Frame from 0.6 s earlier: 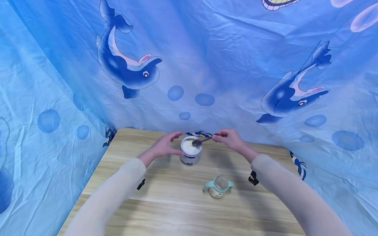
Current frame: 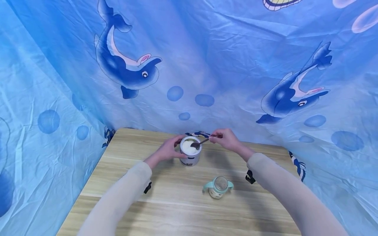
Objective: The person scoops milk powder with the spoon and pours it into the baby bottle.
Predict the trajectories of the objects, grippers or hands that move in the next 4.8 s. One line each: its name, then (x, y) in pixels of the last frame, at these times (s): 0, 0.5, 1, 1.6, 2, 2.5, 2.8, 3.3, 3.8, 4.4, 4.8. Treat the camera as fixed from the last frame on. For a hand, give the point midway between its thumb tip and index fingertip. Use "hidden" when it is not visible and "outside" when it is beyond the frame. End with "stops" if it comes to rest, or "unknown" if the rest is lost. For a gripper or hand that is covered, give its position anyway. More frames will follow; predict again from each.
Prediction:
right hand: (207, 140) (205, 143) (205, 148) (206, 147) (207, 148) (208, 148) (209, 148) (207, 148) (207, 149) (208, 148) (210, 146)

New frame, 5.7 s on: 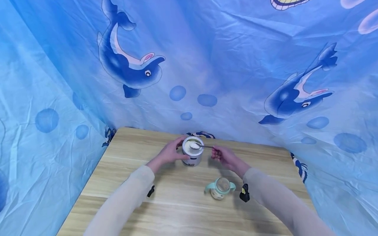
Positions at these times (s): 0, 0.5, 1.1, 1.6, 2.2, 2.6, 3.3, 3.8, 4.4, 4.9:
metal spoon: (206, 147) (206, 149) (205, 148) (211, 143) (230, 154) (238, 164) (241, 177) stops
left hand: (185, 148) (185, 148) (185, 148) (183, 144) (199, 155) (209, 165) (219, 183) (219, 185) (221, 187) unknown
right hand: (209, 150) (210, 151) (210, 150) (217, 146) (237, 156) (246, 166) (248, 179) stops

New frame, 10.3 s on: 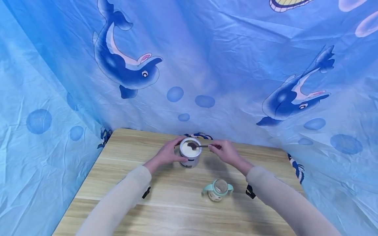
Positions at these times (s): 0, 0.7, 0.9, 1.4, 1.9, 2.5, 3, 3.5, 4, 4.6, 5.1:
metal spoon: (203, 146) (198, 151) (198, 152) (198, 153) (201, 152) (202, 151) (202, 151) (206, 148) (213, 149) (230, 155) (239, 166)
right hand: (205, 149) (201, 155) (201, 156) (201, 157) (205, 156) (207, 156) (207, 156) (212, 153) (220, 155) (239, 162) (247, 173)

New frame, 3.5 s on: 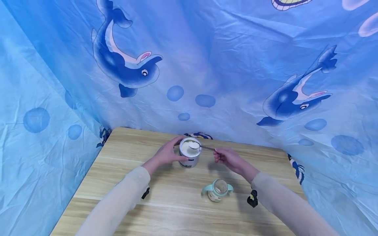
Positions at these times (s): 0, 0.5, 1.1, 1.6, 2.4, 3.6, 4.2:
metal spoon: (206, 147) (213, 149) (230, 155) (239, 167) (242, 180) (240, 184) (239, 181)
left hand: (183, 148) (183, 147) (195, 155) (204, 165) (215, 181) (219, 189) (219, 189)
right hand: (212, 153) (220, 155) (239, 162) (247, 173) (250, 187) (249, 189) (247, 185)

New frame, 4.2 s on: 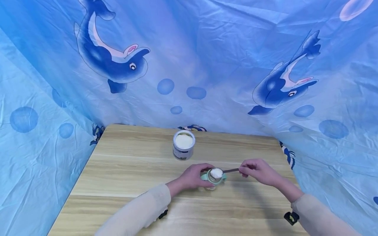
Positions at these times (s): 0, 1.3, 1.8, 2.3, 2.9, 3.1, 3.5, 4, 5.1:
metal spoon: (230, 170) (227, 174) (227, 174) (228, 172) (235, 171) (235, 168) (230, 155) (212, 138) (193, 136)
left hand: (212, 179) (212, 179) (212, 179) (211, 179) (207, 172) (201, 167) (189, 155) (176, 142) (174, 144)
right hand: (238, 173) (232, 178) (233, 177) (237, 175) (242, 174) (244, 171) (239, 159) (218, 141) (196, 139)

